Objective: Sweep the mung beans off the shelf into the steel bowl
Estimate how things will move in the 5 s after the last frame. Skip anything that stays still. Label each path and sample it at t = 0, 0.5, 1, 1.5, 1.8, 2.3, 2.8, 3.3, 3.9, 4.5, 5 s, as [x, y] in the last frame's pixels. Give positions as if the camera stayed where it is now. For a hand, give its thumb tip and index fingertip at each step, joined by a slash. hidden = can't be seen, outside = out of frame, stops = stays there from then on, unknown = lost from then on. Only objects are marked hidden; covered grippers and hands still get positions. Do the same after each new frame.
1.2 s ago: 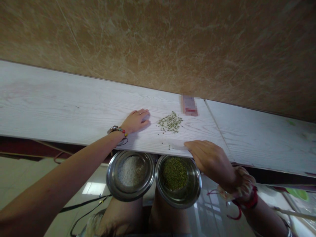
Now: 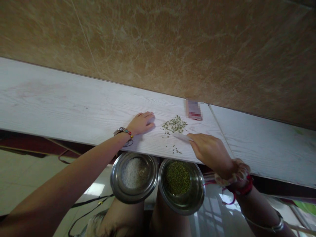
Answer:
translucent plastic scraper: [182, 137] [181, 134] [176, 134] [177, 135] [180, 137] [181, 136] [180, 136] [179, 137] [181, 144] [187, 152] [188, 158]
right hand: [192, 140]/[186, 140] [190, 138]/[182, 138] [186, 136]/[177, 136] [190, 137]/[181, 136] [193, 139]/[185, 136] [193, 138]/[185, 136] [192, 137]/[184, 135] [192, 138]/[184, 136] [194, 144]/[185, 144] [198, 152]/[188, 151] [200, 156]/[189, 158]

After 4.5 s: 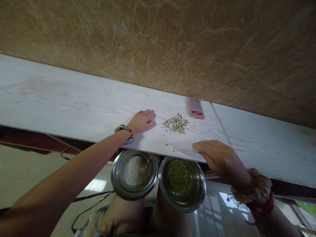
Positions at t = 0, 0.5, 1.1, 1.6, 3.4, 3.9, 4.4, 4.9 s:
translucent plastic scraper: [188, 150] [188, 156] [188, 145] [174, 141] [179, 158] [179, 158] [179, 158] [185, 148]
left hand: [153, 122]/[156, 116] [154, 122]/[156, 116] [154, 122]/[156, 116] [152, 121]/[154, 117] [124, 159]/[136, 145] [134, 146]/[140, 134] [151, 128]/[150, 122] [149, 126]/[151, 119]
right hand: [199, 150]/[189, 149] [201, 154]/[190, 157] [201, 147]/[192, 145] [188, 148]/[181, 145] unknown

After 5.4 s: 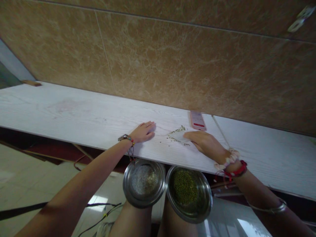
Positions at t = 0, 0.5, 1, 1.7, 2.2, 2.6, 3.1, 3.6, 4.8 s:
translucent plastic scraper: [180, 137] [180, 143] [181, 142] [188, 154] [194, 155] [203, 152] [205, 151] [206, 158] [206, 163]
left hand: [153, 133]/[156, 127] [152, 133]/[154, 127] [153, 134]/[156, 129] [153, 134]/[156, 129] [155, 137]/[160, 134] [158, 139]/[163, 133] stops
right hand: [190, 140]/[181, 139] [187, 146]/[180, 146] [188, 145]/[181, 145] [201, 163]/[191, 159] [207, 165]/[196, 161] [215, 160]/[204, 155] [218, 159]/[206, 154] [223, 168]/[209, 163] [219, 170]/[208, 167]

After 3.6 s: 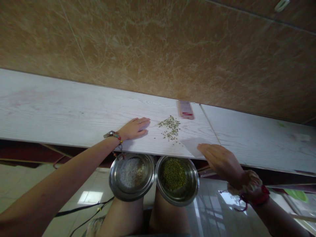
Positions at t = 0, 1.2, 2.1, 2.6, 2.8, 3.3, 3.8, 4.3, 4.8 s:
translucent plastic scraper: [192, 147] [191, 151] [187, 148] [189, 154] [188, 153] [184, 147] [182, 151] [192, 143] [185, 152]
right hand: [208, 153]/[196, 151] [205, 156]/[195, 154] [202, 151]/[192, 150] [205, 158]/[194, 157] [204, 158]/[194, 158] [198, 150]/[189, 149] [196, 154]/[188, 156] [202, 144]/[195, 142] [201, 155]/[192, 156]

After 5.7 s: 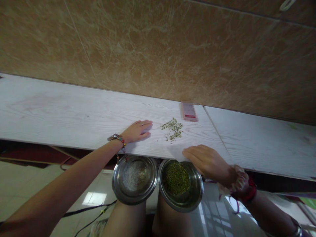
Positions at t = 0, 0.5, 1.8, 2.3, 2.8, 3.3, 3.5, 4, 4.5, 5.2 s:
translucent plastic scraper: [178, 153] [170, 133] [174, 140] [160, 158] [166, 140] [184, 156] [188, 146] [180, 131] [181, 136] [195, 134]
left hand: [149, 133]/[152, 125] [147, 130]/[150, 122] [145, 127]/[146, 121] [144, 127]/[146, 121] [144, 127]/[145, 121] [146, 130]/[149, 125] [146, 130]/[149, 123] [146, 129]/[149, 122] [145, 128]/[149, 123] [152, 136]/[155, 132]
right hand: [190, 155]/[182, 155] [178, 134]/[172, 134] [184, 142]/[175, 144] [171, 164]/[164, 161] [176, 142]/[169, 143] [197, 154]/[189, 157] [200, 145]/[192, 146] [189, 132]/[182, 132] [190, 134]/[183, 135] [206, 136]/[199, 135]

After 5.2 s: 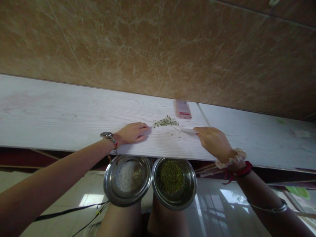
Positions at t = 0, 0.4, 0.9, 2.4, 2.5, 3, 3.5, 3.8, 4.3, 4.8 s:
translucent plastic scraper: [189, 132] [189, 136] [189, 139] [191, 137] [191, 140] [190, 142] [188, 137] [184, 133] [179, 139] [177, 151]
right hand: [198, 133]/[192, 133] [201, 136]/[192, 136] [202, 140]/[192, 139] [200, 136]/[194, 135] [201, 138]/[195, 138] [201, 142]/[194, 142] [197, 137]/[191, 136] [194, 135]/[187, 134] [190, 139]/[182, 140] [190, 153]/[183, 155]

